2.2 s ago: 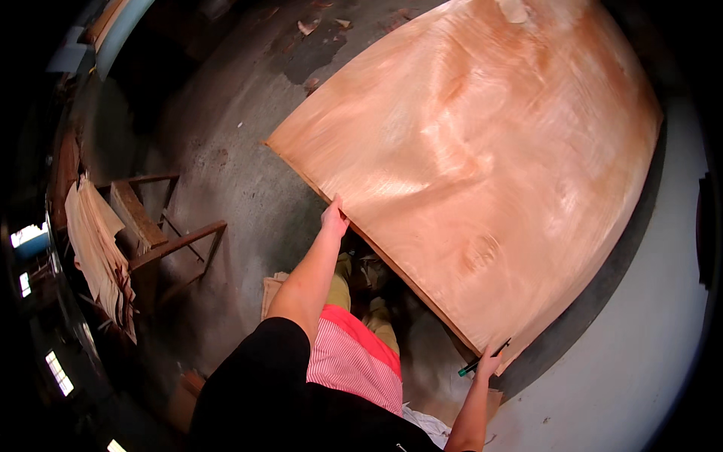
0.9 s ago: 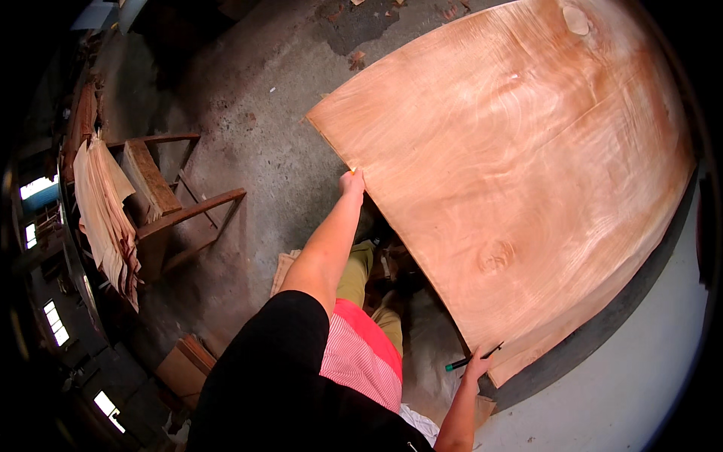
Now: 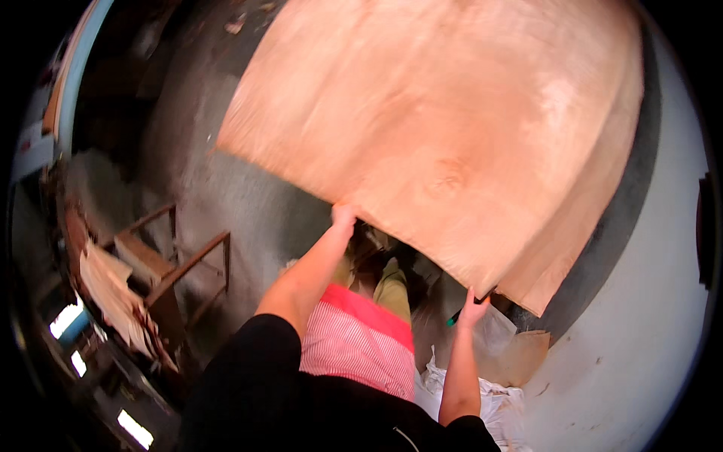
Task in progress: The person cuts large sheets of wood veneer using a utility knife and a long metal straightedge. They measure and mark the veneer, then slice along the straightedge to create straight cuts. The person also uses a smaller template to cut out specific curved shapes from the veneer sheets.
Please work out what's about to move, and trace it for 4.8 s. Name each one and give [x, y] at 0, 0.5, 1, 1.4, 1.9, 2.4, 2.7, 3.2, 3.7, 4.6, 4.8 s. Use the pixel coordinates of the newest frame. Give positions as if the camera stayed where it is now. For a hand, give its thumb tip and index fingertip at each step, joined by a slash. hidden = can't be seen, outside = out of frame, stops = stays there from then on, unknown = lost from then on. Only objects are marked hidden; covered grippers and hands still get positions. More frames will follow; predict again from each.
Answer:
large veneer sheet with patched knot: [452, 102] [490, 95] [513, 17] stops
long black rod with green end: [455, 318] [500, 342] [600, 245] [570, 150] [453, 127] outside outside hidden hidden hidden hidden
flat dark knife: [483, 297] hidden hidden hidden hidden hidden [233, 185] [145, 43] [118, 18] [103, 25] [102, 23]
left hand: [353, 203]/[351, 200] [339, 196]/[338, 196] [371, 247]/[365, 240] [328, 208]/[325, 203] [207, 225]/[209, 226] [181, 203]/[187, 193] [143, 202]/[147, 194] [111, 146]/[116, 143] [88, 115]/[94, 113] [51, 108]/[56, 121] [52, 120]/[60, 124]
right hand: [473, 287]/[484, 288] [463, 360]/[463, 366] [471, 375]/[472, 381] [412, 329]/[416, 332] [327, 349]/[335, 347] [298, 291]/[312, 290] [221, 194]/[226, 199] [141, 59]/[143, 58] [115, 27]/[117, 31] [101, 37]/[103, 38] [101, 36]/[103, 37]

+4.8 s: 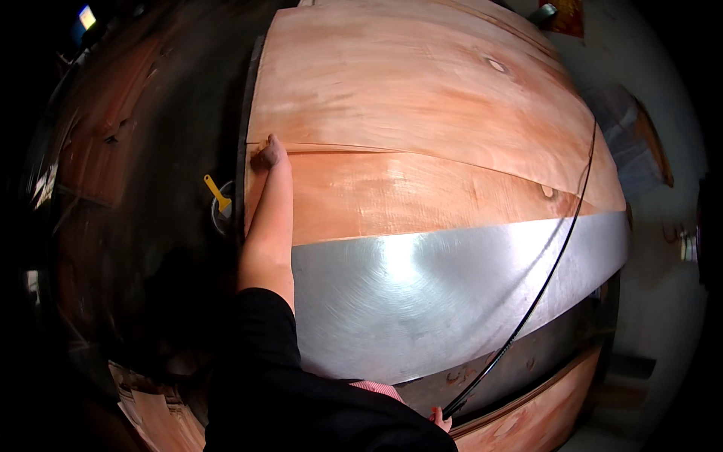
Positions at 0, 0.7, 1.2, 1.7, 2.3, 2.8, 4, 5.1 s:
large veneer sheet with knot hole: [435, 96] [444, 97] [470, 154] [480, 186] [470, 139] stops
long black rod with green end: [556, 266] [555, 272] [547, 308] [555, 314] [533, 226] [510, 167] stops
flat dark knife: [455, 409] [463, 400] [473, 402] [473, 401] [477, 396] [516, 384] [580, 285] [587, 263]
left hand: [272, 132]/[262, 151] [269, 195]/[266, 189] [259, 283]/[261, 275] [287, 369]/[281, 371] [410, 316]/[400, 312] [649, 383]/[631, 398] [692, 301]/[682, 319] unknown
right hand: [439, 408]/[436, 410] [445, 401]/[442, 404] [460, 397]/[455, 401] [466, 400]/[459, 402] [476, 401]/[471, 398] [516, 384]/[513, 386] [581, 289]/[578, 289] [588, 266]/[584, 267]

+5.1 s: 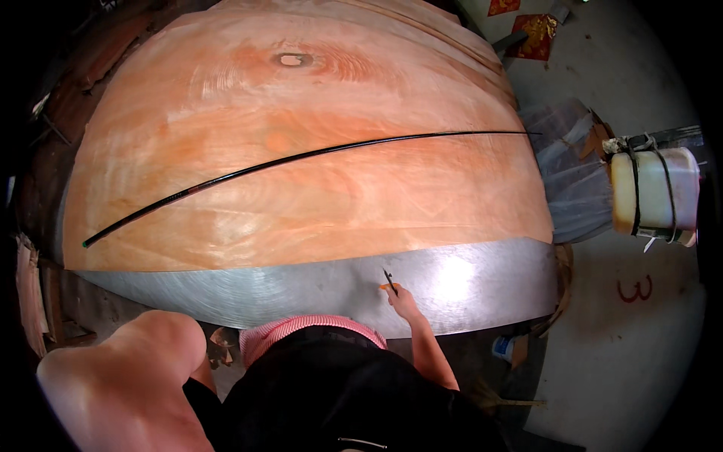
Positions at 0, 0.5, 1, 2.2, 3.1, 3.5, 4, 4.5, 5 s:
large veneer sheet with knot hole: [311, 130] [311, 130] [314, 138] [277, 244] [282, 204] [272, 198] [253, 228] [240, 217] [213, 223]
long black rod with green end: [305, 155] [305, 155] [305, 155] [305, 155] [289, 319] [261, 271] [234, 268] [239, 205] [191, 136]
flat dark knife: [390, 282] [390, 262] [410, 266] [374, 416] [336, 353] [276, 228] [297, 314] [297, 329] [304, 332]
right hand: [388, 287]/[387, 289] [391, 274]/[400, 257] [408, 251]/[400, 262] [372, 402]/[370, 410] [336, 352]/[334, 343] [289, 239]/[291, 239] [308, 318]/[310, 317] [299, 337]/[305, 333] [299, 339]/[309, 336]

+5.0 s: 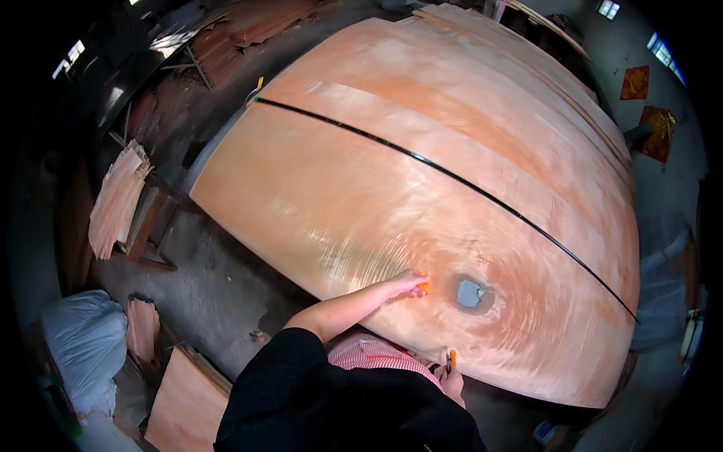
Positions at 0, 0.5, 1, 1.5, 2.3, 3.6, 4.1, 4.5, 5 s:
flat dark knife: [447, 364] hidden hidden hidden hidden hidden [165, 208] [153, 192] [141, 174]
bunch of small veneer offcuts: [119, 198] [119, 198] [119, 198] [119, 198] [119, 198] [119, 198] [121, 195] [121, 191] [93, 162]
left hand: [427, 275]/[427, 280] [380, 307]/[379, 284] [307, 384]/[302, 369] [249, 388]/[249, 389] [174, 328]/[176, 327] [119, 210]/[115, 198] [117, 207]/[116, 205] [112, 200]/[112, 199] [73, 180]/[72, 179]
right hand: [442, 368]/[449, 368] [417, 379]/[422, 372] [386, 391]/[390, 382] [359, 373]/[362, 364] [230, 283]/[232, 278] [161, 216]/[166, 215] [162, 210]/[169, 205] [163, 208]/[169, 205] [140, 176]/[143, 172]

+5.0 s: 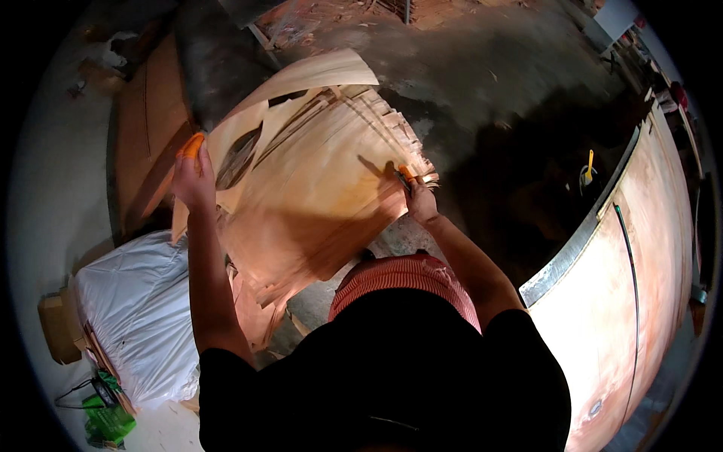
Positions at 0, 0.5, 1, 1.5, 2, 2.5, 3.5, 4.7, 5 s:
flat dark knife: [404, 184] [394, 188] [404, 186] [423, 166] [413, 120] [392, 172] [426, 173] [581, 207] [618, 219]
bunch of small veneer offcuts: [265, 102] [284, 162] [299, 167] [321, 186] [309, 173] [275, 145] [283, 145] [202, 137] [282, 169]
small rectangular veneer piece: hidden hidden hidden hidden hidden [346, 177] [349, 183] [422, 136] [518, 167]
left hand: [205, 149]/[198, 145] [270, 210]/[266, 205] [284, 213]/[280, 211] [302, 230]/[297, 223] [289, 226]/[287, 217] [262, 220]/[263, 217] [270, 215]/[268, 217] [206, 220]/[199, 211] [270, 230]/[267, 219]
right hand: [404, 191]/[406, 181] [401, 189]/[397, 177] [408, 191]/[414, 179] [410, 175]/[415, 165] [398, 131]/[401, 130] [394, 184]/[405, 168] [415, 172]/[413, 169] [549, 156]/[549, 159] [623, 202]/[620, 201]

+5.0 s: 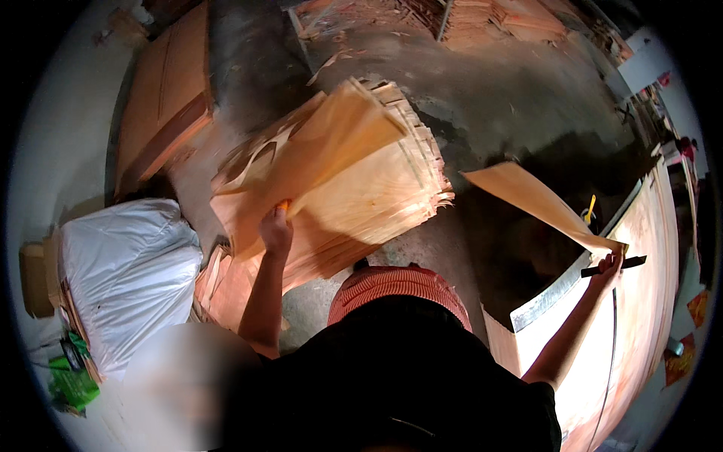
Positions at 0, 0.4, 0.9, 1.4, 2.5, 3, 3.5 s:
flat dark knife: [613, 266] [593, 362] [547, 425] outside outside outside outside
bunch of small veneer offcuts: [311, 158] [331, 180] hidden hidden hidden hidden hidden
small rectangular veneer piece: [537, 203] [564, 288] [512, 404] [514, 443] outside outside [555, 436]
left hand: [285, 217]/[284, 205] [317, 240]/[311, 218] [432, 357]/[453, 329] [455, 435]/[476, 425] outside outside [547, 429]/[544, 426]
right hand: [620, 251]/[618, 250] [598, 348]/[599, 343] [554, 416]/[549, 417] outside outside outside outside

